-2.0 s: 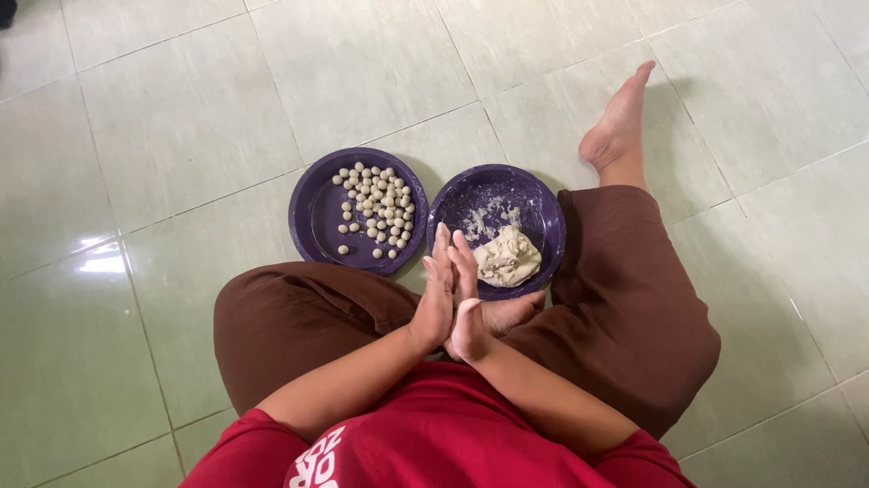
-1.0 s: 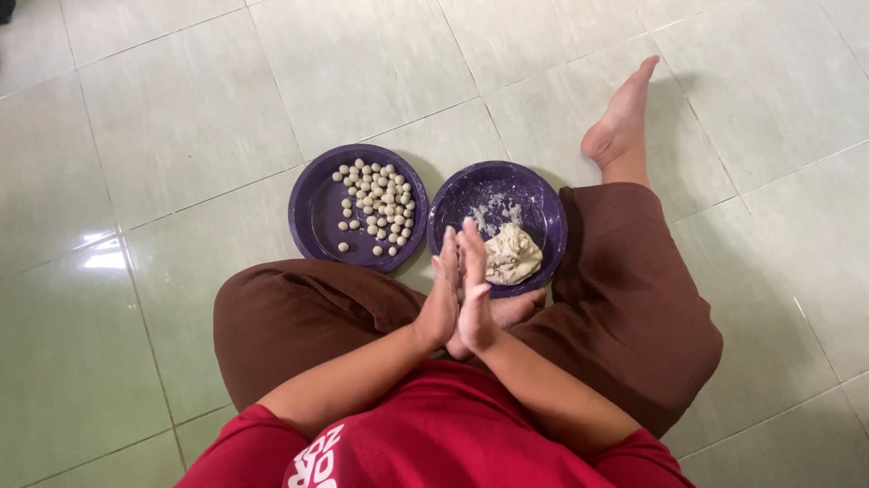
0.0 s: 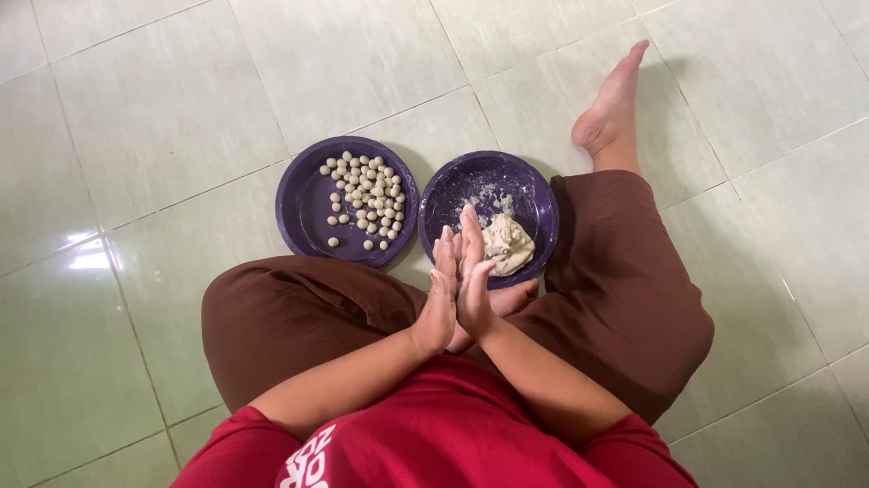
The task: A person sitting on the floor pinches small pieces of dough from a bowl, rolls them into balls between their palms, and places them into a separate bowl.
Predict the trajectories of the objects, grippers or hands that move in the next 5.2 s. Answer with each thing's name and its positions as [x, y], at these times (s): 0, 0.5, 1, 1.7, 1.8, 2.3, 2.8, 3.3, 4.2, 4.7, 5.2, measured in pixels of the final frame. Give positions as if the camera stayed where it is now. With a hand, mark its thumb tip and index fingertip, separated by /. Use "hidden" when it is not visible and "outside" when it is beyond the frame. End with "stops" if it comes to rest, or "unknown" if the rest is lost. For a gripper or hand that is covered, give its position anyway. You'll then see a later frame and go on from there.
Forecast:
small dough ball: hidden [434, 270] [363, 228] [376, 235] hidden hidden hidden hidden hidden hidden hidden
small dough ball: hidden hidden hidden hidden hidden hidden hidden [486, 238] [447, 261] [428, 270] hidden
left hand: [435, 262]/[445, 221] [411, 234]/[446, 247] [337, 209]/[358, 201] [358, 213]/[372, 216] [360, 213]/[374, 216] [380, 219]/[390, 219] [414, 228]/[425, 230] [435, 238]/[444, 240] [444, 260]/[444, 246] [407, 237]/[437, 234] [412, 233]/[457, 231]
right hand: [429, 284]/[434, 238] [448, 242]/[455, 208] [467, 234]/[478, 208] [478, 264]/[474, 240] [480, 260]/[476, 241] [483, 255]/[485, 244] [486, 256]/[493, 249] [480, 253]/[490, 243] [449, 275]/[450, 264] [426, 282]/[427, 273] [456, 277]/[434, 227]

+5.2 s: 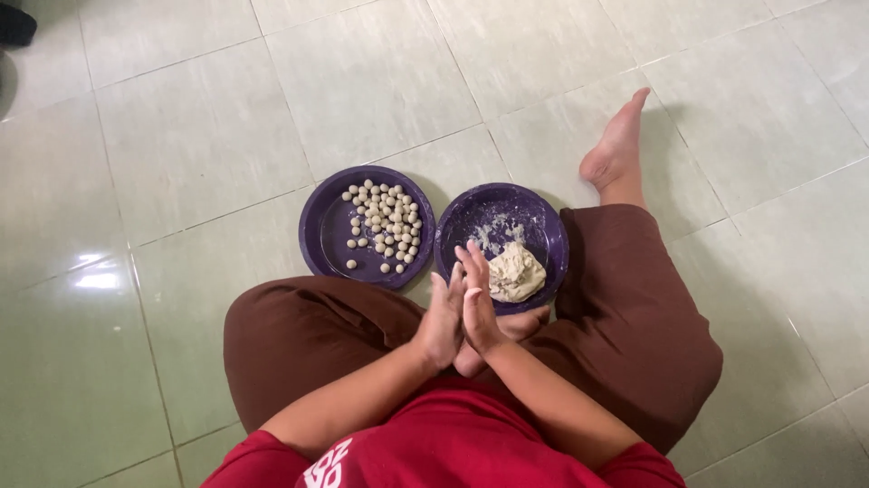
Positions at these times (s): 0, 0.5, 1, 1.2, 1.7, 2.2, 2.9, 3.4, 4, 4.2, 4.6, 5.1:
left hand: [431, 255]/[470, 256] [433, 273]/[456, 248] [421, 262]/[440, 239] [446, 262]/[459, 244] [438, 264]/[455, 246] [438, 271]/[458, 252] [422, 260]/[449, 243] [421, 260]/[463, 269] [349, 203]/[353, 200] [363, 248]/[353, 245] [358, 241]/[349, 245] [371, 224]/[372, 221]
right hand: [469, 299]/[448, 251] [468, 312]/[445, 260] [483, 292]/[460, 243] [478, 303]/[451, 249] [460, 319]/[441, 261] [486, 289]/[464, 246] [469, 312]/[445, 259] [449, 283]/[443, 246] [467, 268]/[461, 248] [460, 269]/[458, 252] [457, 270]/[459, 256] [487, 259]/[491, 247]

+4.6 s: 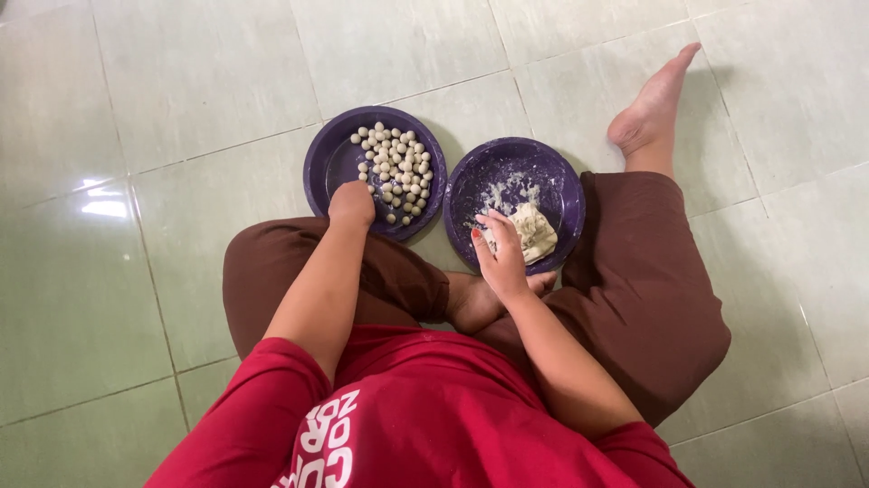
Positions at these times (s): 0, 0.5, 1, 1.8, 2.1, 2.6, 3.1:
small dough ball: hidden hidden hidden [501, 236] [477, 241] [479, 241] [455, 248]
left hand: [370, 192]/[361, 195] [386, 174]/[386, 172] [405, 178]/[402, 178] [474, 241]/[478, 239] [480, 243]/[483, 241] [477, 240]/[479, 250] [437, 209]/[472, 212]
right hand: [473, 231]/[476, 216] [504, 222]/[510, 210] [494, 241]/[496, 223] [502, 242]/[507, 234] [482, 253]/[479, 240] [476, 256]/[479, 238] [454, 254]/[456, 247]

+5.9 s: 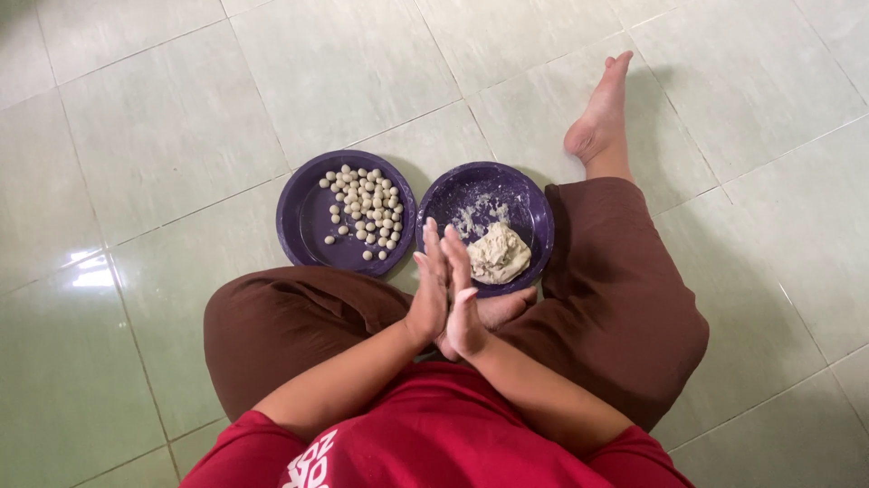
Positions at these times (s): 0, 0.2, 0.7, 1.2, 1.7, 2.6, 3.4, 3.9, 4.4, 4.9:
right hand: [482, 281]/[455, 232] [486, 267]/[461, 221] [478, 278]/[444, 225] [476, 269]/[454, 221] [483, 268]/[454, 215] [463, 278]/[440, 229] [473, 229]/[480, 207] [492, 245]/[494, 225] [478, 260]/[477, 244] [501, 252]/[498, 244]

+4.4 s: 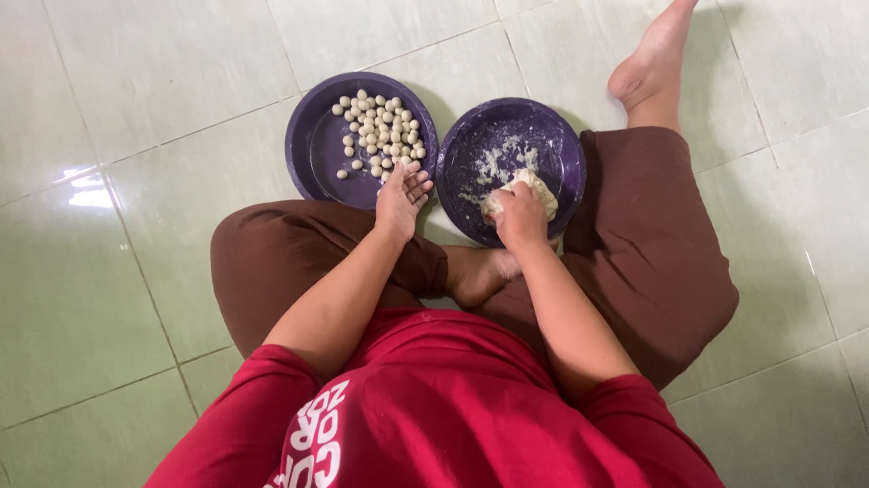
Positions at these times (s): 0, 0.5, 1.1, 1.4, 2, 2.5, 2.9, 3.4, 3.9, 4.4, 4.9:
small dough ball: hidden hidden [485, 209] [464, 236] hidden hidden hidden hidden hidden hidden hidden
left hand: [395, 162]/[416, 166] [432, 175]/[449, 179] [440, 175]/[462, 181] [430, 180]/[469, 185] [463, 202]/[486, 194] [438, 191]/[476, 185] [440, 192]/[481, 180] [466, 199]/[482, 175] [462, 200]/[473, 163] [465, 209]/[473, 171] [467, 209]/[474, 171]
right hand: [495, 216]/[496, 199] [520, 210]/[518, 201] [495, 213]/[494, 203] [458, 240]/[457, 243] [467, 258]/[441, 196] [483, 242]/[457, 182] [497, 239]/[472, 177] [513, 222]/[488, 168] unknown

